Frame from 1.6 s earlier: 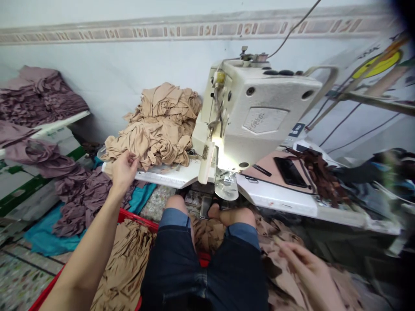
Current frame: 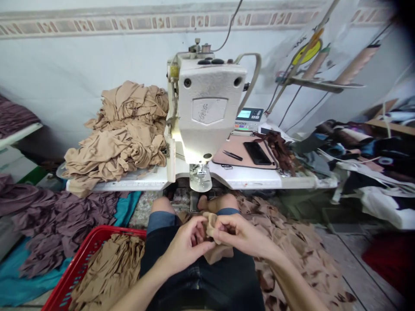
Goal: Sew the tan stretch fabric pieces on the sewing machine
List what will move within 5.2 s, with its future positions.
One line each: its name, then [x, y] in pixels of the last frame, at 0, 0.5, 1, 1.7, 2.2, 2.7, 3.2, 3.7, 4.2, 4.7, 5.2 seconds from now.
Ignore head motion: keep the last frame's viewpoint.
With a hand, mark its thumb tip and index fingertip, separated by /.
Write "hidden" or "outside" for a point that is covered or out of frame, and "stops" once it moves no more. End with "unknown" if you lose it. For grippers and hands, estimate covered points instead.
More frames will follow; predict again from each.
tan stretch fabric piece: [215, 241] [204, 244] [198, 238] [198, 213] [204, 195] [199, 199] [188, 202] [203, 240] [206, 248] [195, 228] [199, 213]
left hand: [213, 244]/[210, 225] [202, 234]/[197, 233] [192, 224]/[193, 216] [191, 190]/[190, 197] [194, 173]/[187, 174] [186, 174]/[181, 178] [170, 193]/[174, 196] [195, 228]/[193, 230] [202, 233]/[196, 240] [188, 212]/[194, 213] [191, 191]/[192, 197]
right hand: [211, 232]/[222, 242] [209, 236]/[214, 237] [203, 222]/[208, 230] [209, 190]/[211, 197] [214, 175]/[215, 183] [219, 185]/[218, 187] [186, 213]/[188, 201] [202, 235]/[215, 244] [211, 238]/[216, 247] [205, 212]/[209, 224] [214, 188]/[214, 198]

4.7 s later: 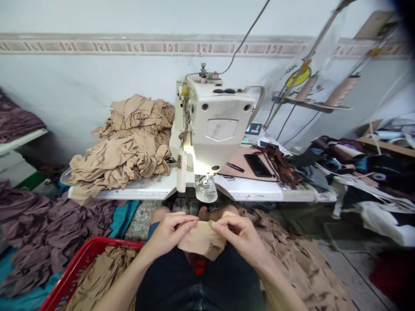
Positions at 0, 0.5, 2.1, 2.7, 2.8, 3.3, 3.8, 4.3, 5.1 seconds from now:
tan stretch fabric piece: [202, 239] [206, 224] [209, 210] [203, 221] [207, 232] hidden hidden hidden hidden
tan stretch fabric piece: hidden hidden hidden hidden hidden [89, 168] [88, 173] [131, 187] [214, 262]
left hand: [194, 223]/[200, 224] [198, 202]/[198, 208] unknown
right hand: [213, 223]/[216, 236] [221, 199]/[220, 209] [225, 185]/[223, 192] [224, 217]/[223, 231] [232, 230]/[227, 243] unknown

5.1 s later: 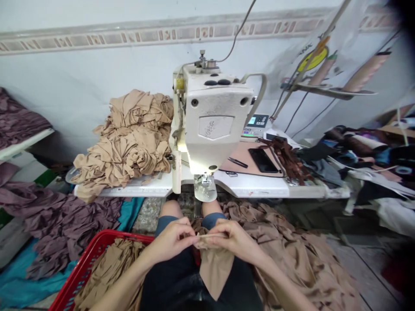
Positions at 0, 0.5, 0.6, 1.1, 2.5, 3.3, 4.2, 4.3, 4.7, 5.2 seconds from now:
tan stretch fabric piece: [214, 259] [210, 244] [208, 239] [203, 220] [183, 204] [209, 249] [208, 236] [209, 231] [208, 216] [211, 204]
left hand: [198, 239]/[195, 246] [195, 228]/[200, 223] [193, 225]/[200, 226] [197, 200]/[197, 209] [169, 185]/[166, 182] [208, 239]/[201, 252] [194, 215]/[199, 220] [194, 210]/[199, 218] [197, 194]/[192, 199] [202, 180]/[195, 179]
right hand: [208, 239]/[206, 240] [211, 226]/[213, 239] [214, 224]/[214, 237] [217, 197]/[217, 208] [198, 213]/[194, 209] [199, 269]/[202, 265] [217, 216]/[216, 223] [219, 209]/[218, 216] [218, 192]/[220, 199] [223, 182]/[224, 188]

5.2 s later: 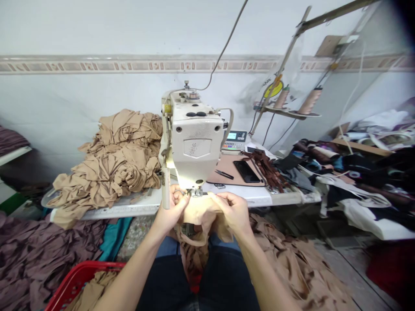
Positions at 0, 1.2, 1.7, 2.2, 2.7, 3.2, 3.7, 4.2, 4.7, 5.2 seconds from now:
tan stretch fabric piece: [202, 218] [262, 260] hidden hidden hidden hidden hidden hidden hidden hidden
tan stretch fabric piece: hidden [101, 181] [108, 193] [171, 272] [210, 279] [199, 256] [195, 237] [198, 219] [188, 224] [178, 231]
left hand: [192, 194]/[185, 193] [109, 182]/[109, 182] [95, 188]/[95, 193] [167, 229]/[166, 229] [200, 265]/[198, 275] [184, 243]/[193, 244] [188, 212]/[186, 222] [190, 195]/[183, 196] [174, 206]/[168, 211] [167, 224]/[168, 230]
right hand: [212, 194]/[213, 201] [270, 231]/[273, 230] [195, 260]/[199, 268] [181, 256]/[180, 252] [206, 265]/[211, 267] [207, 241]/[206, 248] [204, 209]/[209, 218] [208, 195]/[212, 205] [215, 213]/[215, 214] [182, 232]/[183, 225]

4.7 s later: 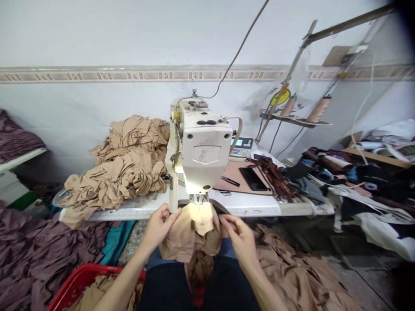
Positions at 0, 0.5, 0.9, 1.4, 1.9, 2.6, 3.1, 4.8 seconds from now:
tan stretch fabric piece: [192, 230] [182, 236] [207, 272] [203, 291] [199, 269] [202, 259] [203, 238] hidden
left hand: [179, 211]/[172, 216] [171, 229]/[172, 236] [191, 259]/[191, 252] [205, 284]/[198, 289] [192, 249]/[198, 249] [189, 233]/[196, 238] [193, 210]/[187, 215] [95, 180]/[91, 182]
right hand: [220, 220]/[219, 221] [187, 238]/[187, 231] [201, 276]/[222, 287] [209, 275]/[216, 284] [212, 246]/[216, 257] [216, 229]/[215, 238] [213, 210]/[217, 220] unknown

